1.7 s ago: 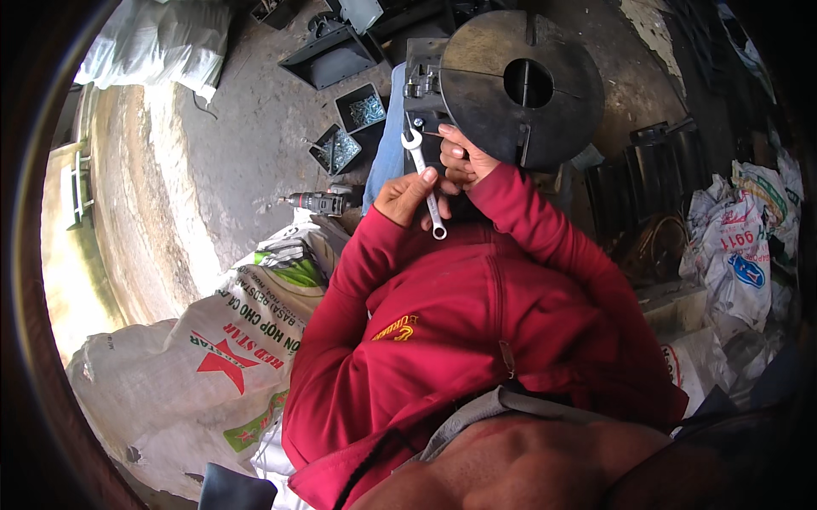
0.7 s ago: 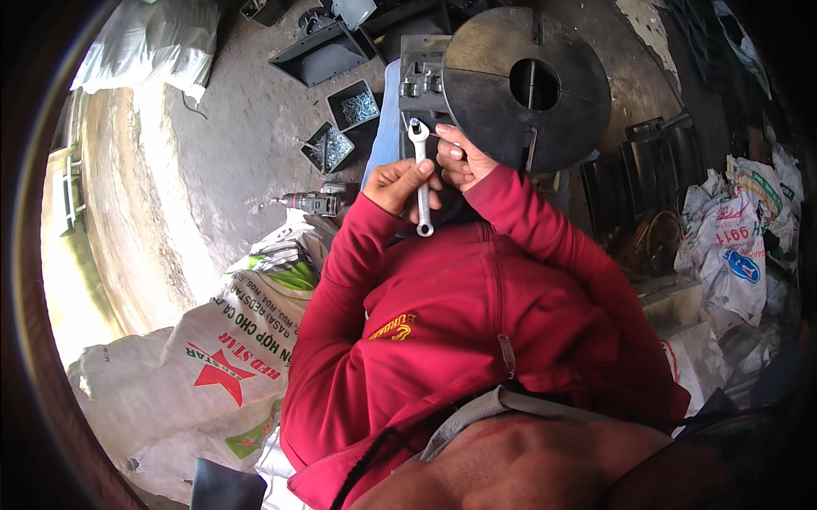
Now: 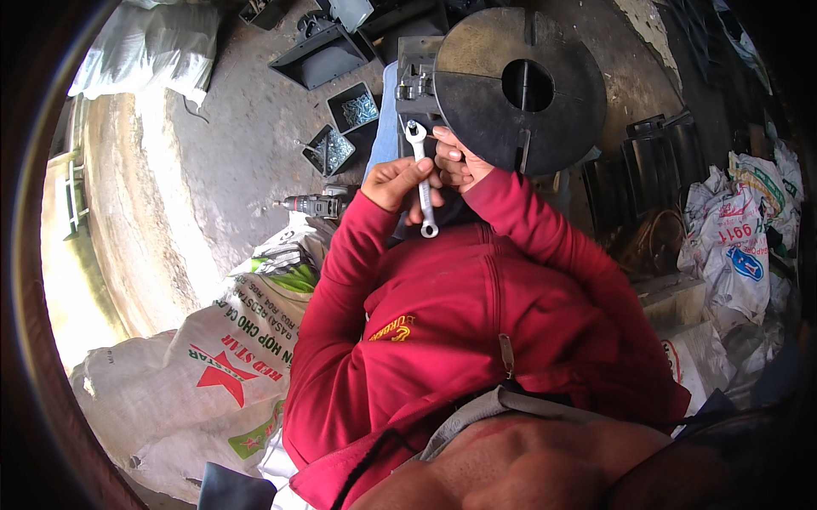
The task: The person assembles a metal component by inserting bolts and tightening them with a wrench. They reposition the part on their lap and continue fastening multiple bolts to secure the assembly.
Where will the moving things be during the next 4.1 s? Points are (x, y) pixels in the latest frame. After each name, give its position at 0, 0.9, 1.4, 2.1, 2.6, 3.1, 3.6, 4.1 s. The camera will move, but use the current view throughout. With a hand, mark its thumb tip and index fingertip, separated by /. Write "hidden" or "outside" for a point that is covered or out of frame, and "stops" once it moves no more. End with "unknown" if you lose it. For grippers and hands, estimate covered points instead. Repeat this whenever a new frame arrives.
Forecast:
silver combination wrench: (423, 180) (443, 172) (409, 183) (400, 177) (427, 179) (442, 175) (386, 179) (443, 165)
left hand: (424, 160)/(436, 181) (432, 149)/(456, 164) (412, 162)/(420, 186) (411, 152)/(414, 174) (423, 155)/(436, 176) (430, 139)/(450, 160) (400, 148)/(399, 170) (426, 135)/(444, 152)
right hand: (443, 128)/(461, 156) (444, 132)/(460, 157) (442, 133)/(453, 148) (444, 137)/(450, 148) (445, 136)/(455, 154) (447, 131)/(463, 157) (445, 131)/(449, 140) (443, 135)/(450, 152)

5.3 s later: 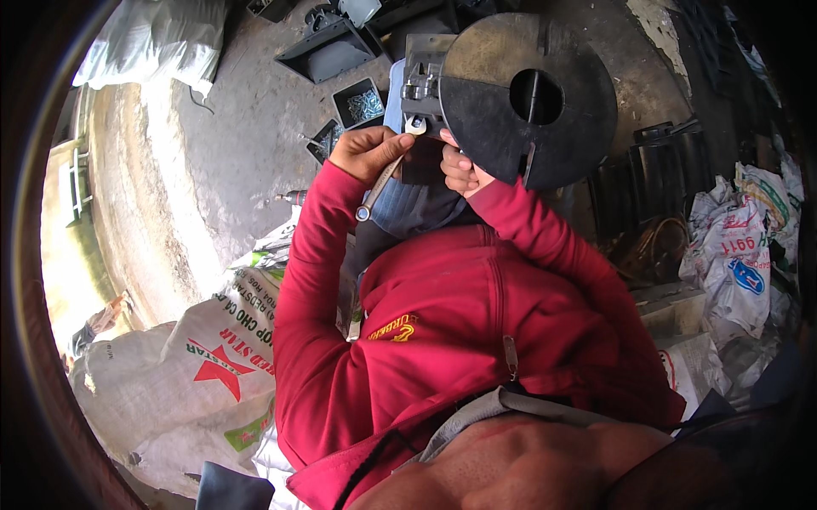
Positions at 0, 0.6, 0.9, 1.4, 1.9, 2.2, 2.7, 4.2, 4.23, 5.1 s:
silver combination wrench: (388, 171) (447, 175) (407, 175) (438, 180) (422, 176) (343, 127) hidden (309, 100) (309, 100) (509, 233)
black metal stand with slotted disc: (506, 106) (507, 106) (507, 106) (509, 107) (506, 104) (485, 93) (462, 89) (473, 102) stops
left hand: (407, 135)/(407, 155) (426, 139)/(439, 158) (410, 137)/(416, 156) (427, 147)/(433, 166) (416, 134)/(420, 153) (349, 131)/(355, 121) (370, 118)/(377, 90) (358, 102)/(353, 73) (341, 111)/(342, 86) (513, 223)/(532, 215)
right hand: (449, 135)/(460, 148) (447, 125)/(472, 163) (449, 134)/(460, 149) (449, 137)/(461, 153) (457, 139)/(446, 143) (453, 167)/(429, 163) (547, 172)/(574, 80) (600, 128)/(583, 99) (612, 132)/(586, 107) (565, 179)/(516, 166)

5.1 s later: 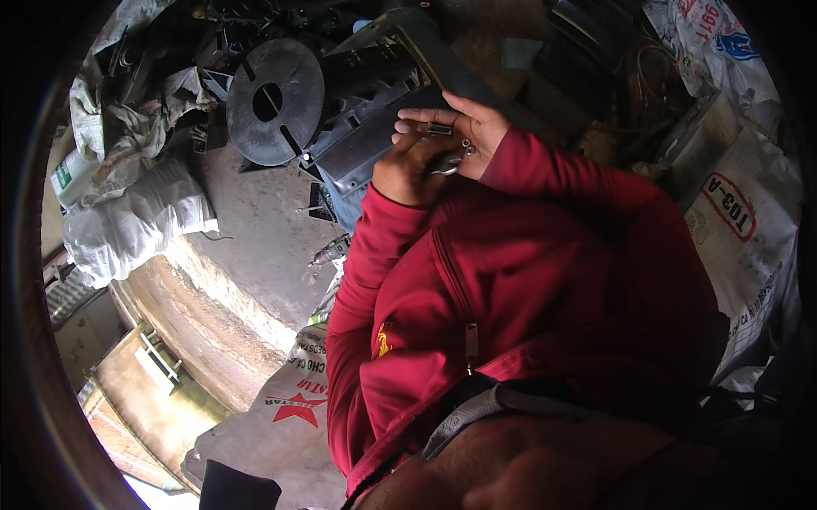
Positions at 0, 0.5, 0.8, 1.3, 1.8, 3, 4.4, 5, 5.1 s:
silver combination wrench: (442, 171) (439, 156) (439, 160) (410, 151) (431, 137) (432, 197) (385, 120) (412, 117) (415, 117)
small silver bolt: (439, 129) (442, 127) (441, 133) (443, 144) hidden (428, 94) hidden hidden hidden
left hand: (441, 160)/(446, 142) (451, 149)/(434, 134) (448, 155)/(441, 140) (424, 149)/(421, 131) (433, 159)/(435, 137) (431, 212)/(438, 195) (401, 99)/(390, 85) (411, 101)/(417, 84) (411, 99)/(419, 83)
right hand: (448, 91)/(403, 118) (447, 106)/(410, 109) (442, 116)/(410, 119) (434, 122)/(418, 134) (444, 137)/(438, 143) (435, 90)/(431, 98) (429, 81)/(435, 95) stops

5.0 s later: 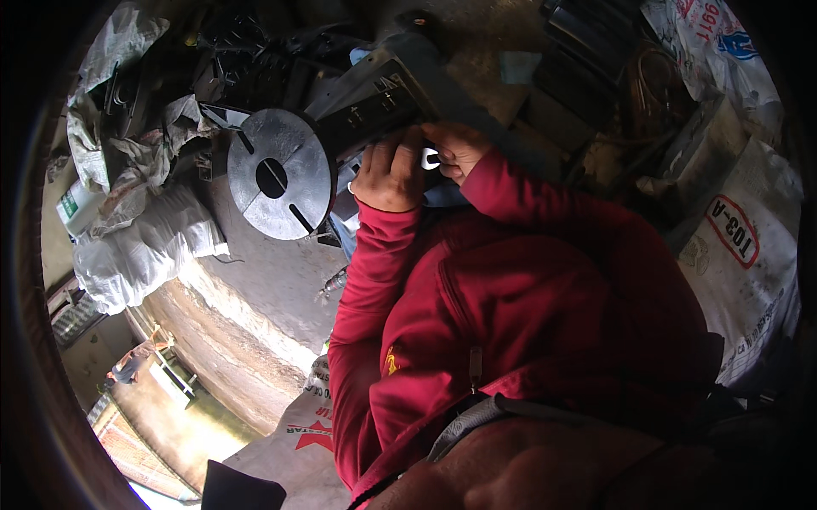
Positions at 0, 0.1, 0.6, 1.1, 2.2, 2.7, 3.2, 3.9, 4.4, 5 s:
silver combination wrench: (411, 163) (414, 163) (403, 157) (408, 150) (263, 203) (401, 172) hidden hidden hidden hidden
left hand: (410, 144)/(414, 128) (409, 143)/(416, 128) (404, 148)/(408, 125) (412, 141)/(409, 121) (338, 221)/(237, 138) (412, 142)/(410, 125) (420, 134)/(420, 118) (414, 142)/(418, 119) (425, 137)/(418, 129) (419, 126)/(419, 130)

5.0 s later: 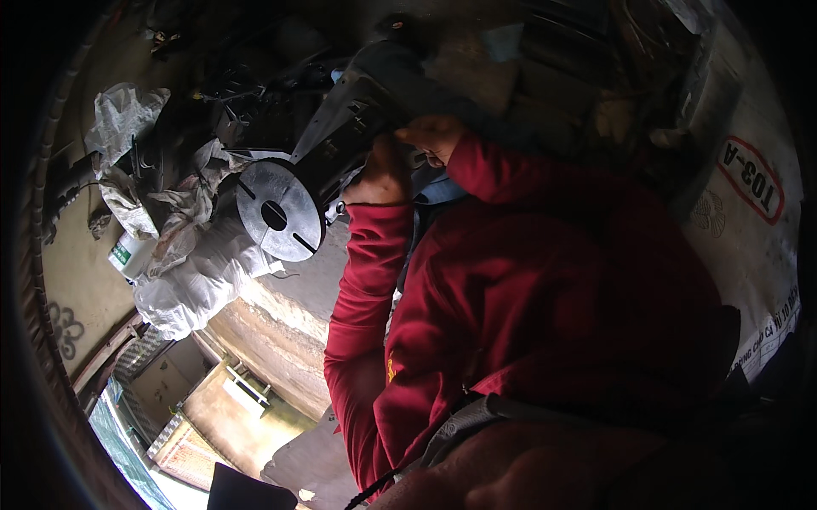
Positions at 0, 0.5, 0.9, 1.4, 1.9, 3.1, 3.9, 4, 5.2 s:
silver combination wrench: hidden hidden hidden hidden hidden (395, 170) (405, 164) (407, 166) (406, 195)
black metal stand with slotted disc: (315, 175) (314, 173) (314, 171) (314, 168) (318, 171) (331, 160) (339, 155) stops
small silver bolt: hidden hidden hidden (390, 137) (394, 133) (400, 127) (403, 127) (407, 129) (405, 122)
left hand: (387, 142)/(388, 146) (388, 146)/(386, 139) (394, 143)/(381, 133) (392, 145)/(381, 135) (395, 139)/(382, 132) (400, 139)/(392, 133) (405, 138)/(394, 132) (406, 139)/(397, 133) (427, 199)/(435, 199)
right hand: (397, 132)/(407, 143) (395, 133)/(411, 144) (397, 131)/(410, 144) (397, 129)/(412, 140) (404, 128)/(421, 138) (411, 118)/(422, 128) (418, 119)/(422, 125) (419, 120)/(423, 126) (411, 111)/(424, 122)

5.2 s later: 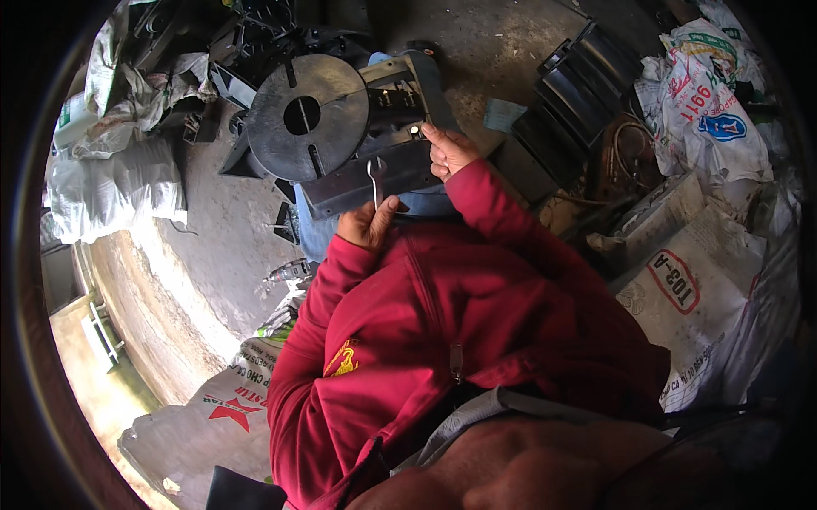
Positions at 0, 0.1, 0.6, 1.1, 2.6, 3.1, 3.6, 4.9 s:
silver combination wrench: (378, 194) (394, 187) (437, 175) (407, 178) (440, 170) (387, 184) (444, 168) (422, 183)
left hand: (399, 205)/(400, 210) (414, 200)/(421, 208) (446, 169)/(460, 191) (412, 162)/(417, 190) (439, 157)/(454, 177) (398, 168)/(404, 187) (439, 155)/(453, 171) (420, 166)/(430, 183)

